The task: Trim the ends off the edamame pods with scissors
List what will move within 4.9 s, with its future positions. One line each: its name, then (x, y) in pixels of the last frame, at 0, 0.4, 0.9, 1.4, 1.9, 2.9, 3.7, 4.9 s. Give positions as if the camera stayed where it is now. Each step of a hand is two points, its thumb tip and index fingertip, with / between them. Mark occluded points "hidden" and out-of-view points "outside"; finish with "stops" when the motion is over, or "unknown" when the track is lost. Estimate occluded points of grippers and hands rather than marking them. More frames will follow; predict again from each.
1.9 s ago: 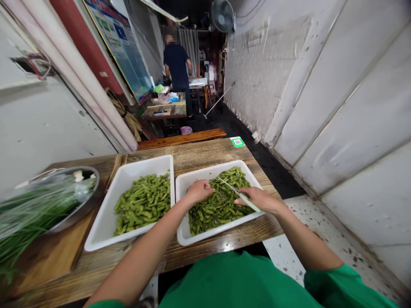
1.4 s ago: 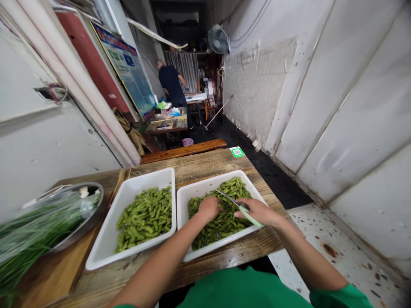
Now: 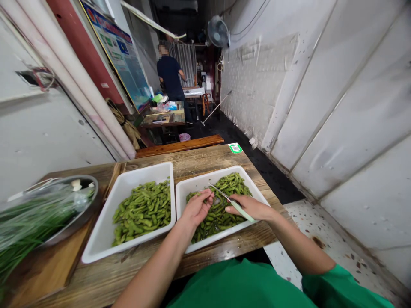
scissors with pale green handles: (232, 202) (236, 203) (243, 197) (242, 197) (236, 200) (236, 205) (233, 202) (239, 200)
left hand: (212, 193)/(210, 191) (214, 199)/(212, 196) (222, 197)/(217, 199) (221, 198)/(220, 199) (216, 192)/(217, 193) (217, 201)/(216, 203) (210, 190)/(208, 190) (167, 194)/(164, 189)
right hand: (227, 210)/(227, 205) (234, 213)/(241, 211) (240, 205)/(241, 200) (240, 205)/(240, 201) (233, 210)/(232, 199) (235, 215)/(239, 213) (229, 210)/(230, 207) (237, 208)/(237, 204)

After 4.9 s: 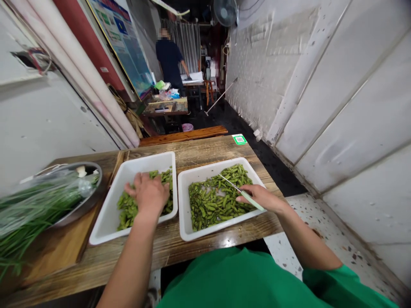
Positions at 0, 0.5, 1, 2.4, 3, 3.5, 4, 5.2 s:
scissors with pale green handles: (241, 192) (239, 193) (236, 195) (235, 194) (233, 195) (240, 192) stops
left hand: (168, 184)/(165, 179) (211, 193)/(209, 194) (219, 185)/(219, 185) (212, 186)/(207, 188) (215, 191)/(213, 186) (214, 192)/(212, 191) unknown
right hand: (239, 200)/(239, 196) (237, 202)/(238, 196) (233, 203)/(232, 197) (231, 204)/(234, 193) (229, 203)/(235, 204) (237, 199)/(241, 198) stops

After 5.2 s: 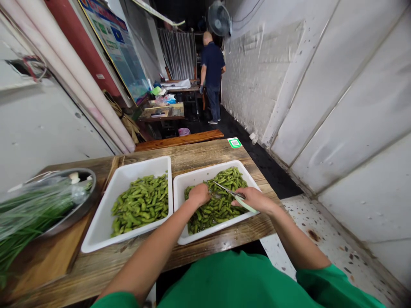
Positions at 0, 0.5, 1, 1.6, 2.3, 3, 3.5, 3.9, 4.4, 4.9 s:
scissors with pale green handles: (235, 197) (236, 194) (233, 193) (230, 197) (230, 195) (227, 197) (236, 191) (242, 189) (240, 190) (230, 196)
left hand: (210, 196)/(207, 195) (208, 200)/(205, 198) (212, 187)/(211, 190) (214, 192)/(211, 194) (207, 184)/(204, 184) (209, 187)/(205, 189) (207, 186)/(204, 186) (222, 192)/(223, 191) (217, 186)/(215, 190) (211, 190)/(209, 189)
right hand: (233, 204)/(236, 200) (234, 202)/(236, 198) (230, 202)/(230, 195) (226, 205)/(234, 207) (227, 203)/(227, 200) (223, 204)/(230, 206) (232, 199)/(237, 201) (238, 196)/(240, 197) (236, 199)/(239, 197) (226, 205)/(229, 204)

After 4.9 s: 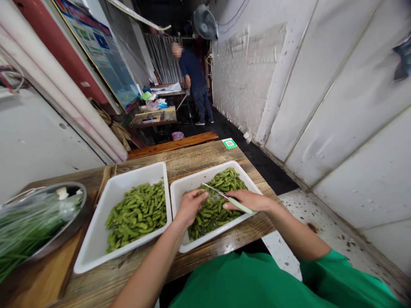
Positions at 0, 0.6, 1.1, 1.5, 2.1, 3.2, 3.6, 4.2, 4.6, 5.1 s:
scissors with pale green handles: (229, 198) (226, 200) (224, 197) (226, 197) (236, 191) (237, 194) (237, 193) (229, 201) (229, 204) (232, 199)
handful of edamame pods: (202, 194) (201, 199) (199, 196) (200, 195) (198, 195) (125, 193) hidden hidden hidden hidden
left hand: (209, 193)/(208, 192) (208, 196)/(203, 198) (202, 189)/(198, 192) (203, 190)/(198, 193) (204, 197)/(206, 195) (139, 189)/(137, 186) (206, 217)/(211, 217) (208, 192)/(210, 196) (210, 199)/(211, 204) (205, 192)/(200, 192)
right hand: (226, 208)/(228, 206) (225, 210)/(232, 209) (219, 206)/(226, 208) (223, 204)/(233, 206) (233, 197)/(233, 199) (232, 199)/(232, 193) (233, 199)/(232, 192) (227, 213)/(225, 201) (227, 215)/(230, 210) (230, 209)/(228, 204)

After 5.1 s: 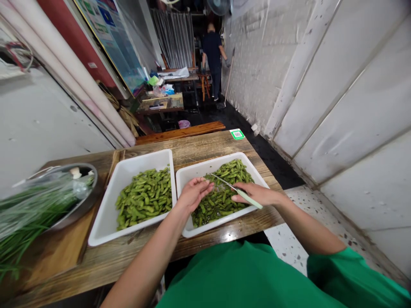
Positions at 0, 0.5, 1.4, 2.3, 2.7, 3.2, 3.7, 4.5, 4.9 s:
scissors with pale green handles: (237, 191) (234, 192) (239, 186) (232, 188) (233, 190) (234, 189) (231, 189) (242, 183) (243, 181)
left hand: (210, 182)/(205, 181) (212, 181)/(209, 182) (208, 186)/(209, 187) (216, 179)/(214, 181) (218, 183)/(215, 183) (213, 182)/(210, 186) (212, 178)/(208, 180) (207, 184)/(213, 184) (215, 177)/(220, 175)
right hand: (235, 200)/(233, 195) (230, 199)/(234, 198) (236, 192)/(237, 189) (230, 197)/(231, 191) (230, 200)/(231, 194) (232, 198)/(232, 192) (227, 196)/(229, 192) (238, 189)/(238, 188) (239, 187)/(239, 185)

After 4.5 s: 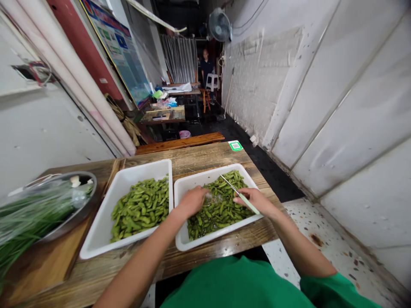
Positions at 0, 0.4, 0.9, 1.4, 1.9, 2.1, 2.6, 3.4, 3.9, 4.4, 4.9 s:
scissors with pale green handles: (240, 194) (241, 192) (240, 194) (233, 200) (232, 200) (231, 200) (232, 199) (230, 200) (238, 195) (240, 195) (232, 199)
handful of edamame pods: hidden hidden hidden (207, 192) (208, 198) (208, 198) (208, 200) (207, 198) (198, 193) (203, 194) (209, 194)
left hand: (205, 195)/(211, 195) (214, 188)/(218, 186) (224, 187)/(222, 189) (213, 193)/(212, 192) (215, 199)/(214, 196) (215, 198)/(215, 195) (214, 198)/(213, 199) (213, 193)/(210, 191) (201, 188)/(200, 187) (214, 189)/(214, 189) (214, 188)/(213, 192)
right hand: (235, 200)/(236, 199) (236, 198)/(237, 196) (236, 199)/(236, 197) (230, 208)/(234, 208) (228, 209)/(237, 211) (228, 208)/(235, 210) (229, 209)/(237, 209) (225, 208)/(235, 211) (235, 203)/(238, 204) (236, 202)/(239, 202) (229, 208)/(232, 200)

